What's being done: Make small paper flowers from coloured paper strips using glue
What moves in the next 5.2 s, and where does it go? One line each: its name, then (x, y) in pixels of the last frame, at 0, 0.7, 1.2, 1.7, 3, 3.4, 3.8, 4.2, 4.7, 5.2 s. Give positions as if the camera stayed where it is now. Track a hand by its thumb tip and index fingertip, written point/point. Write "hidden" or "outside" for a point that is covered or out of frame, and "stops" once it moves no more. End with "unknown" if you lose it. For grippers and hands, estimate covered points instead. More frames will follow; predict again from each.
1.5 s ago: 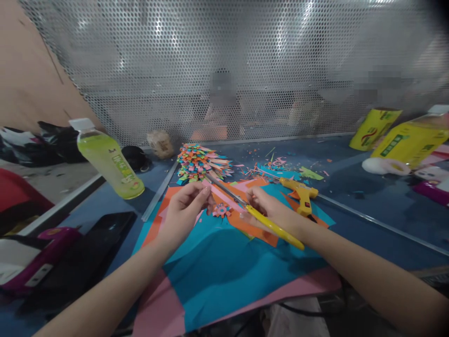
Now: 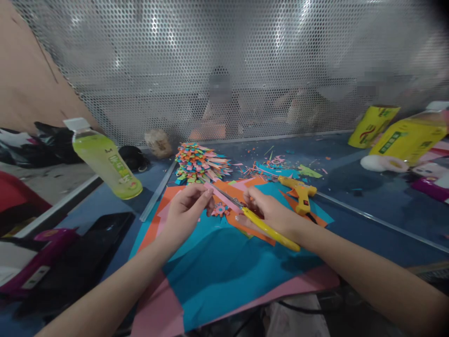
yellow and red handled scissors: (251, 215) (257, 197) (275, 170) (248, 199) (250, 198) (250, 202) (248, 204) (248, 206) (245, 214) (244, 218)
narrow pink paper strip: (223, 198) (219, 192) (211, 187) (216, 195) (232, 199) (185, 157) (216, 172) (214, 178) (207, 196) (207, 202)
left hand: (210, 193)/(211, 197) (204, 186)/(206, 190) (200, 183)/(200, 187) (211, 191)/(211, 193) (229, 207)/(226, 207) (182, 179)/(181, 176) (201, 188)/(203, 186) (202, 189)/(204, 188) (200, 182)/(212, 184) (210, 193)/(213, 192)
right hand: (239, 221)/(249, 210) (243, 201)/(258, 195) (264, 160)/(270, 174) (239, 206)/(251, 194) (237, 207)/(250, 192) (238, 209)/(253, 197) (235, 211)/(251, 201) (236, 213)/(252, 202) (239, 224)/(249, 211) (242, 232)/(248, 216)

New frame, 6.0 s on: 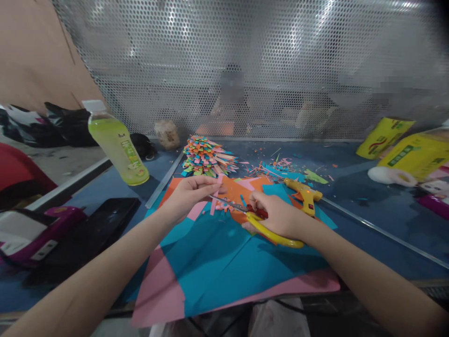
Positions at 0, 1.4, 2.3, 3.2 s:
narrow pink paper strip: (216, 193) (216, 196) (218, 181) (222, 185)

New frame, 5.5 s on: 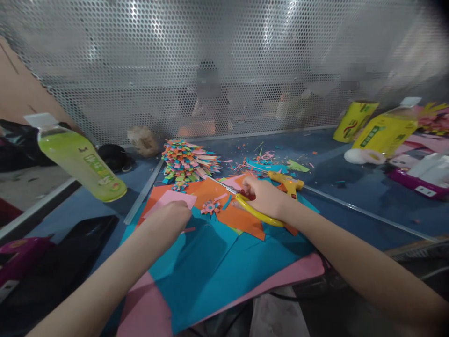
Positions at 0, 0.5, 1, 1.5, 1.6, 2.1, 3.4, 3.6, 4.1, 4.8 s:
yellow and red handled scissors: (241, 197) (242, 193) (241, 193) (245, 186) (248, 182) (263, 160) (278, 145) (285, 141) (281, 144) (282, 144)
left hand: (192, 223)/(182, 225) (192, 215)/(194, 219) (201, 224)/(204, 227) (201, 217)/(202, 222) (199, 211)/(200, 214) (208, 187)/(208, 187) (220, 172)/(220, 173) (233, 157)/(233, 155) (225, 183)/(206, 186) (215, 181)/(213, 184)
right hand: (237, 202)/(249, 194) (237, 199)/(249, 192) (236, 199)/(250, 191) (241, 190)/(253, 184) (244, 184)/(255, 179) (256, 165)/(269, 163) (270, 149)/(285, 149) (276, 143)/(291, 145) (274, 146)/(289, 147) (275, 146)/(290, 147)

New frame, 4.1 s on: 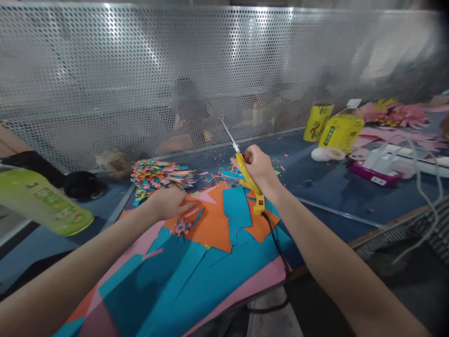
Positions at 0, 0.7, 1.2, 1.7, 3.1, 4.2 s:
left hand: (197, 200)/(180, 205) (188, 199)/(188, 202) (219, 187)/(208, 187) unknown

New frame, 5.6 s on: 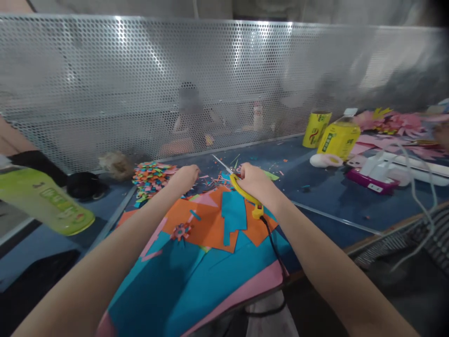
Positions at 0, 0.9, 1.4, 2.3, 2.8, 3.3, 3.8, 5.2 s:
yellow and red handled scissors: (234, 178) (217, 213) (224, 214) stops
yellow hot glue gun: (257, 208) (257, 208) (257, 208) (248, 196) (247, 195) (253, 191) (243, 172) (238, 149)
narrow pink paper strip: hidden hidden hidden (182, 220) (172, 218) (171, 218) (172, 217) (183, 223)
left hand: (200, 172)/(199, 173) (170, 240)/(173, 230) (157, 249)/(167, 240) (181, 226)/(189, 220) (175, 218)/(174, 212) (173, 218)/(172, 216) (174, 217)/(175, 220) unknown
right hand: (235, 179)/(241, 178) (219, 208)/(224, 205) (198, 230)/(189, 219) (241, 189)/(255, 192) (238, 197)/(259, 207) (250, 194)/(261, 200) (246, 173)/(251, 182) (240, 157)/(247, 160)

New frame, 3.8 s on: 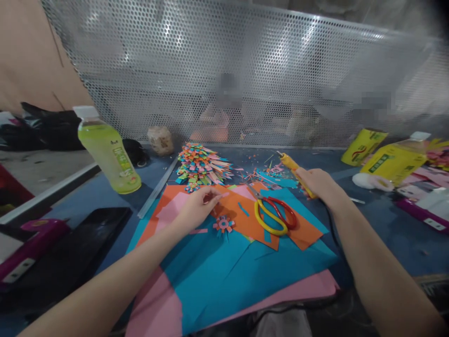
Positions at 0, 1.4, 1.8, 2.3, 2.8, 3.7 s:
yellow hot glue gun: (294, 168) (311, 144) (298, 150) (277, 163) (267, 168) (263, 170)
narrow pink paper strip: (223, 196) (232, 204) (234, 202) (223, 199) (222, 186) (221, 186)
right hand: (295, 171)/(294, 181) (305, 152)/(304, 158) (284, 166)/(296, 163) (271, 178)/(284, 171) (265, 186)/(281, 178) (266, 186)/(277, 180)

